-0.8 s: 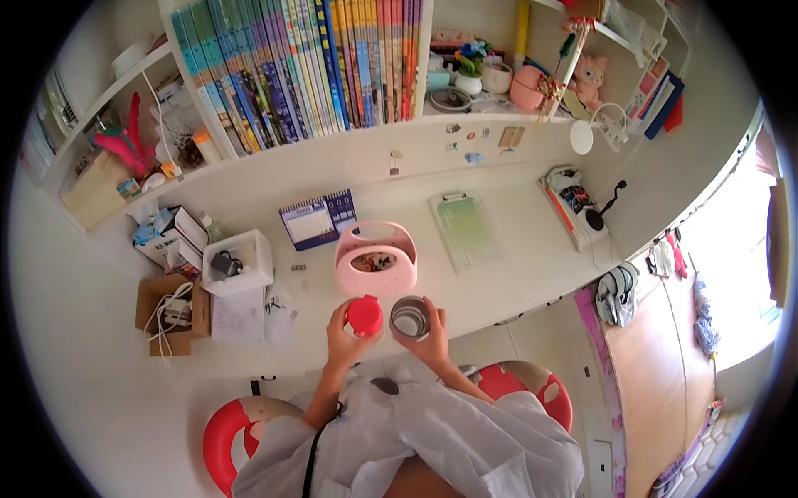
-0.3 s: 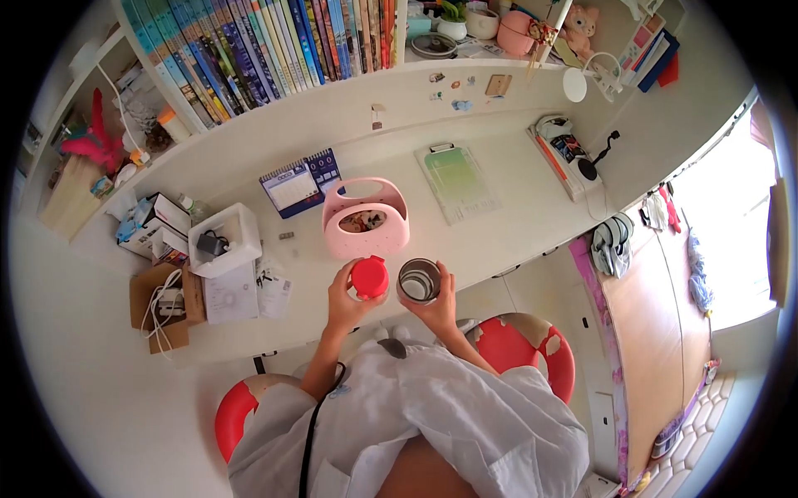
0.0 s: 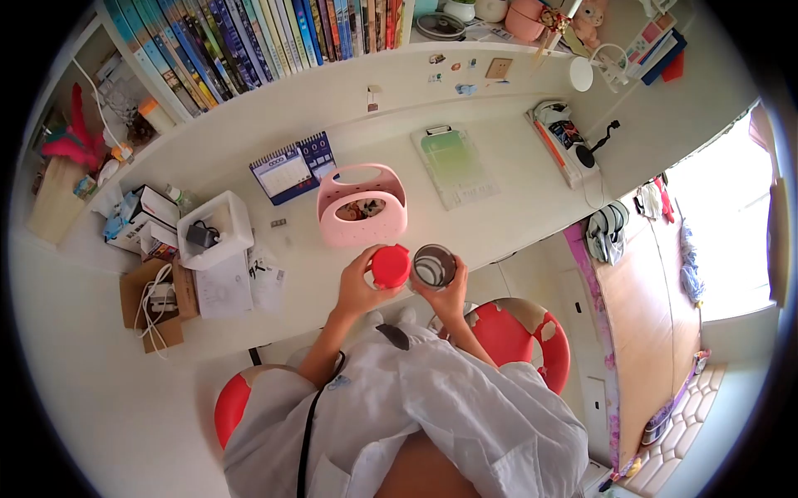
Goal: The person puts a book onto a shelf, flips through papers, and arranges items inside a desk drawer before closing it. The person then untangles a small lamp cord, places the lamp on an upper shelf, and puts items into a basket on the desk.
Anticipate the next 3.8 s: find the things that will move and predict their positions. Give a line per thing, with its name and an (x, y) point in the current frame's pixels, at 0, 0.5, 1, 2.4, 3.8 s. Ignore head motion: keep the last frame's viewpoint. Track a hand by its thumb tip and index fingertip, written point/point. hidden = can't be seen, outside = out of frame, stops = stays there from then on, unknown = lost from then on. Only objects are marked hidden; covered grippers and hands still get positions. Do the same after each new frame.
bottle with red cap: (389, 268) (433, 136) (372, 133) (359, 131) (359, 131)
steel-lined cup: (433, 268) (464, 156) (402, 135) (393, 137) (393, 137)
left hand: (403, 284)/(386, 245) (447, 149)/(432, 117) (377, 133)/(370, 111) (269, 175)/(253, 168) (323, 242)/(325, 240)
right hand: (419, 279)/(454, 254) (453, 169)/(479, 143) (395, 144)/(411, 124) (335, 145)/(333, 139) (360, 206)/(367, 211)

